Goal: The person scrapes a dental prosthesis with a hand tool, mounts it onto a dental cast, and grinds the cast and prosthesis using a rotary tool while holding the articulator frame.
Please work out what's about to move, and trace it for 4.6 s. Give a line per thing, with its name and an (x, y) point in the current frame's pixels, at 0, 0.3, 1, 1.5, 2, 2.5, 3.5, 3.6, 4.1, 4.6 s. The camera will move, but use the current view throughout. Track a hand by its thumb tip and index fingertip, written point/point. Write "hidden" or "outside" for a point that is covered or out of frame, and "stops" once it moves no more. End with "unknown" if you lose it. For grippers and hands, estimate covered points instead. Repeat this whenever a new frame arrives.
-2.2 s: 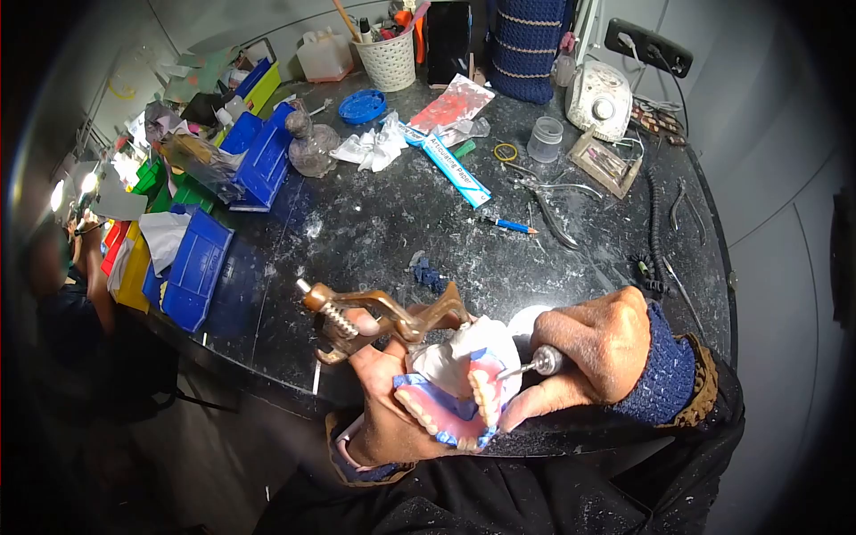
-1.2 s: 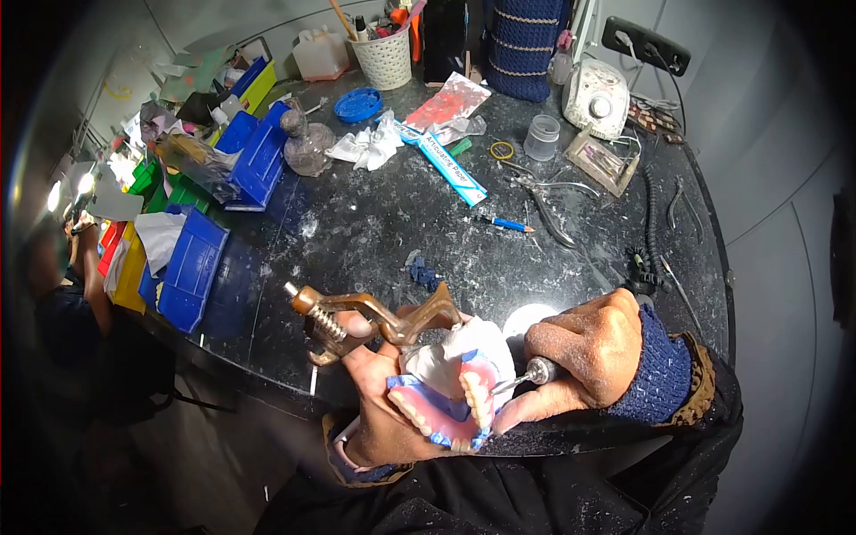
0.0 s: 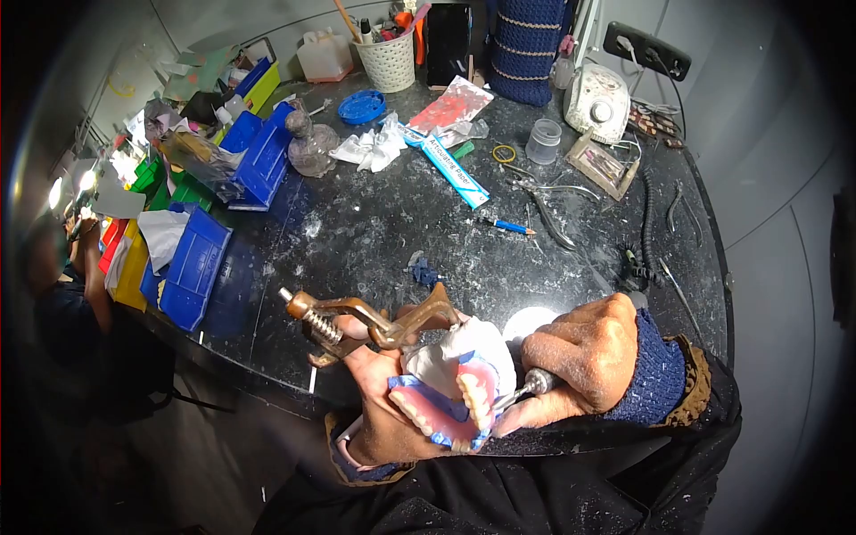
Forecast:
brass articulator with plaster cast and denture: (435, 368) (433, 369) (443, 368) (446, 369) (446, 370) (446, 373) (443, 373) (443, 374) (445, 383) (458, 409)
rotary grinding handpiece: (554, 373) (555, 369) (567, 347) (568, 346) (569, 346) (569, 348) (563, 356) (563, 357) (611, 354) (618, 382)
left hand: (457, 379)/(426, 302) (491, 409)/(447, 319) (504, 430)/(449, 320) (499, 412)/(460, 332) (500, 409)/(471, 340) (500, 407)/(469, 343) (503, 410)/(462, 346) (506, 403)/(461, 340) (346, 350)/(433, 325) (346, 373)/(469, 351)
right hand: (511, 432)/(532, 357) (508, 430)/(535, 357) (513, 401)/(571, 339) (520, 397)/(561, 333) (523, 398)/(565, 334) (525, 405)/(560, 335) (518, 409)/(551, 340) (516, 409)/(550, 340) (530, 427)/(526, 327) (527, 425)/(513, 354)

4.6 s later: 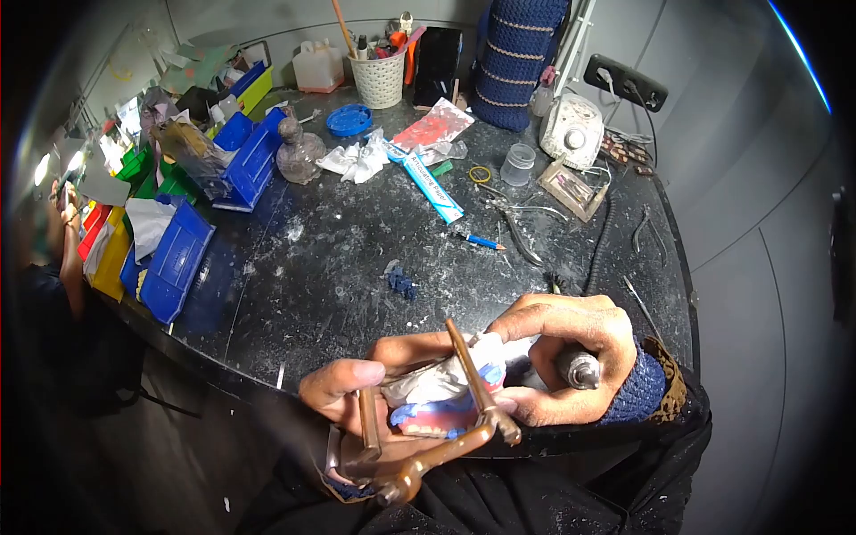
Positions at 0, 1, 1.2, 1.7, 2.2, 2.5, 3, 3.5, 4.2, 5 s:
brass articulator with plaster cast and denture: (436, 391) (457, 359) (455, 342) (448, 339) (444, 338) (443, 335) (441, 341) (437, 341) (446, 348) (451, 385)
rotary grinding handpiece: (580, 366) (576, 357) (580, 344) (569, 331) (574, 333) (574, 333) (565, 338) (566, 338) (567, 336) (564, 321)
left hand: (332, 357)/(446, 337) (418, 388)/(395, 317) (428, 381)/(402, 303) (431, 390)/(399, 300) (411, 408)/(391, 295) (412, 388)/(389, 285) (432, 413)/(383, 318) (426, 426)/(382, 322) (414, 406)/(406, 318) (492, 445)/(476, 335)
right hand: (499, 408)/(485, 341) (493, 381)/(490, 320) (493, 371)/(487, 313) (486, 362)/(477, 285) (487, 366)/(479, 286) (489, 363)/(496, 312) (486, 364)/(476, 275) (487, 366)/(477, 278) (491, 350)/(473, 296) (491, 362)/(469, 304)

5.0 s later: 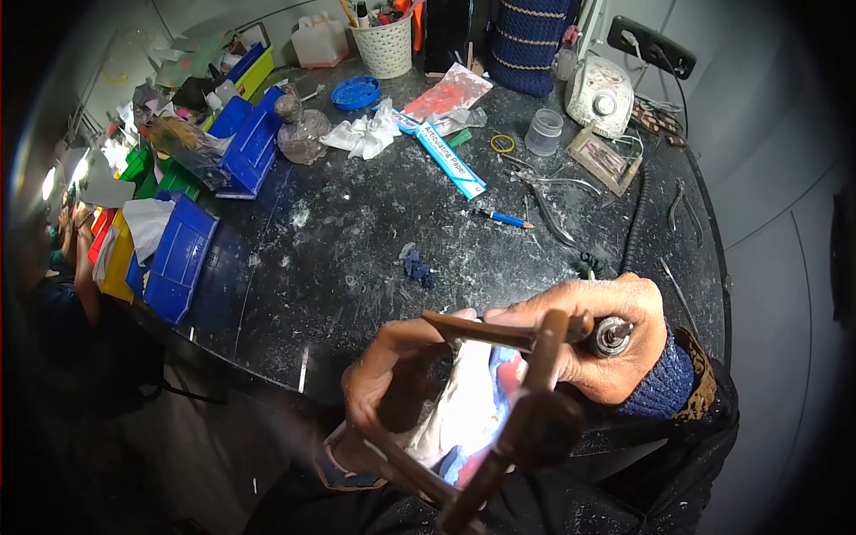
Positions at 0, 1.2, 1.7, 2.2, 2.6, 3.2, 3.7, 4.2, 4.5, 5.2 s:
brass articulator with plaster cast and denture: (471, 408) (415, 406) (413, 401) (411, 401) (412, 405) (448, 402) (466, 402) (471, 403) (470, 406) (477, 403)
rotary grinding handpiece: (610, 334) (562, 374) (561, 374) (584, 315) (571, 213) (553, 350) (585, 327) (588, 315) (590, 310) (591, 309)
left hand: (515, 473)/(502, 344) (449, 416)/(373, 322) (468, 409)/(380, 328) (464, 396)/(374, 325) (450, 412)/(359, 345) (478, 385)/(394, 335) (490, 376)/(408, 339) (496, 368)/(411, 337) (499, 370)/(405, 337) (521, 433)/(417, 335)
right hand: (519, 383)/(494, 311) (507, 385)/(468, 374) (505, 381)/(463, 374) (527, 415)/(551, 308) (568, 231)/(540, 211) (517, 375)/(562, 325) (543, 362)/(561, 332) (531, 360)/(557, 324) (526, 361)/(559, 323) (525, 364)/(559, 323)

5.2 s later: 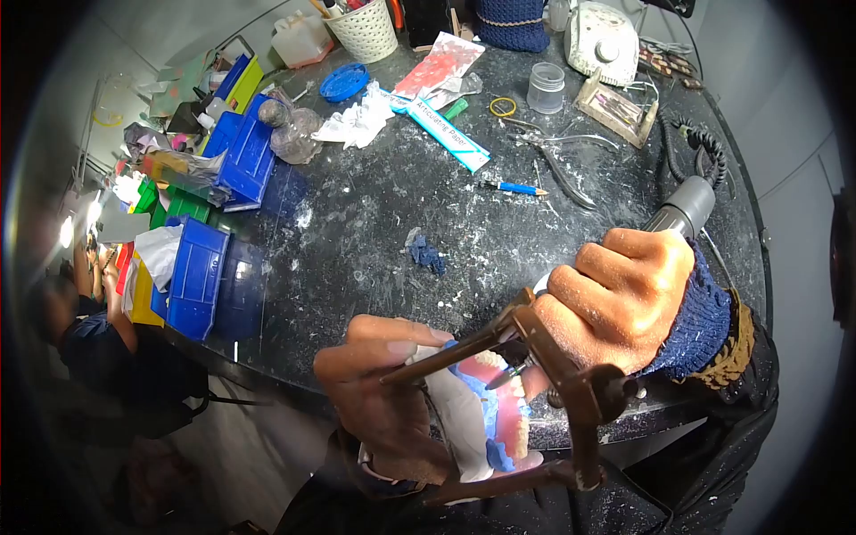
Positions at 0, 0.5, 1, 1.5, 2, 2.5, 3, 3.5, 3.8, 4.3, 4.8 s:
brass articulator with plaster cast and denture: (475, 412) (468, 413) (469, 416) (477, 428) (475, 444) (471, 448) (475, 452) (419, 456) (417, 458) (422, 464) (449, 459)
rotary grinding handpiece: (613, 289) (602, 287) (603, 286) (609, 289) (604, 299) (601, 306) (606, 298) (633, 239) (642, 265) (617, 333) (583, 386)
left hand: (531, 440)/(399, 342) (518, 423)/(393, 342) (524, 430)/(393, 350) (530, 437)/(395, 357) (524, 451)/(383, 416) (511, 450)/(399, 433) (505, 453)/(408, 444) (448, 482)/(341, 435) (467, 470)/(345, 431) (501, 464)/(346, 447) (459, 480)/(385, 424)
right hand: (540, 356)/(574, 309) (539, 361)/(574, 300) (537, 365)/(572, 302) (537, 367)/(578, 312) (533, 371)/(582, 319) (538, 361)/(582, 321) (540, 359)/(583, 319) (548, 283)/(623, 244) (550, 336)/(571, 273) (537, 426)/(529, 342) (506, 437)/(494, 384)

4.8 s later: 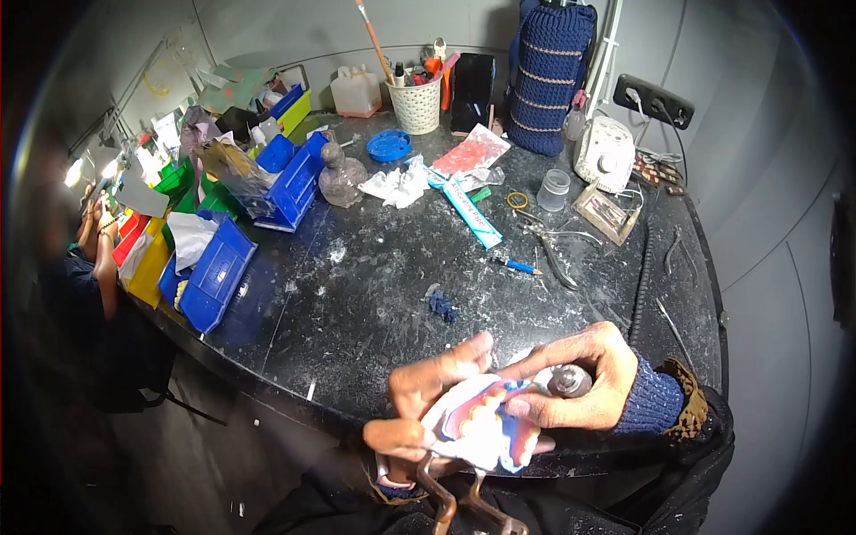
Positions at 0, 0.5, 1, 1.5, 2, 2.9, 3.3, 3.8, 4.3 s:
brass articulator with plaster cast and denture: (476, 431) (487, 393) (480, 391) (481, 397) (488, 402) (495, 405) (496, 404) (490, 393) (464, 379)
rotary grinding handpiece: (568, 381) (585, 373) (592, 375) (585, 386) (589, 392) (595, 403) (603, 401) (611, 417) (609, 419)
left hand: (481, 450)/(445, 391) (471, 410)/(485, 344) (486, 418)/(474, 354) (487, 426)/(479, 367) (483, 434)/(483, 374) (468, 435)/(471, 381) (464, 434)/(467, 383) (464, 446)/(457, 396) (495, 415)/(469, 427)
right hand: (518, 413)/(507, 383) (526, 394)/(515, 345) (534, 420)/(504, 349) (523, 422)/(502, 362) (521, 424)/(499, 364) (519, 436)/(502, 367) (528, 429)/(507, 359) (542, 418)/(527, 399) (552, 413)/(533, 409)

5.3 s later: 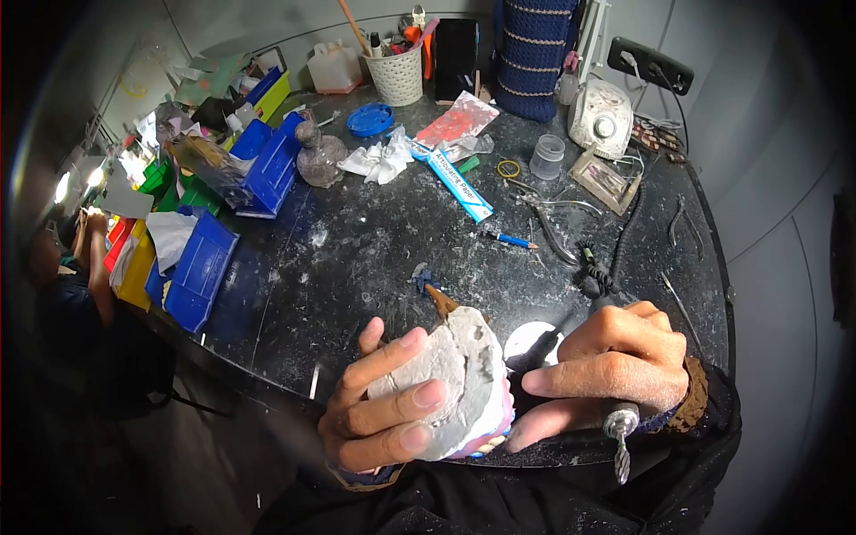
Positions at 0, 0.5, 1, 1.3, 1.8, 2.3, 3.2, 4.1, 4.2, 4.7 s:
brass articulator with plaster cast and denture: (448, 381) (445, 390) (442, 387) (439, 386) (438, 384) (442, 392) (441, 385) (440, 399) stops
rotary grinding handpiece: (619, 415) (584, 371) (578, 384) (581, 380) (580, 381) (580, 374) (577, 385) (576, 387) (576, 391) (576, 404)
left hand: (468, 406)/(411, 422) (477, 419)/(424, 446) (470, 398)/(422, 442) (456, 386)/(424, 441) (448, 380)/(417, 438) (472, 410)/(422, 447) (473, 416)/(428, 443) (455, 397)/(418, 453) (453, 402)/(416, 456) (456, 394)/(413, 458)
right hand: (526, 431)/(537, 378) (519, 444)/(584, 366) (520, 437)/(571, 362) (519, 434)/(576, 364) (518, 434)/(572, 364) (520, 437)/(581, 367) (508, 434)/(573, 370) (512, 448)/(573, 380) (512, 449)/(576, 385) (507, 465)/(570, 394)

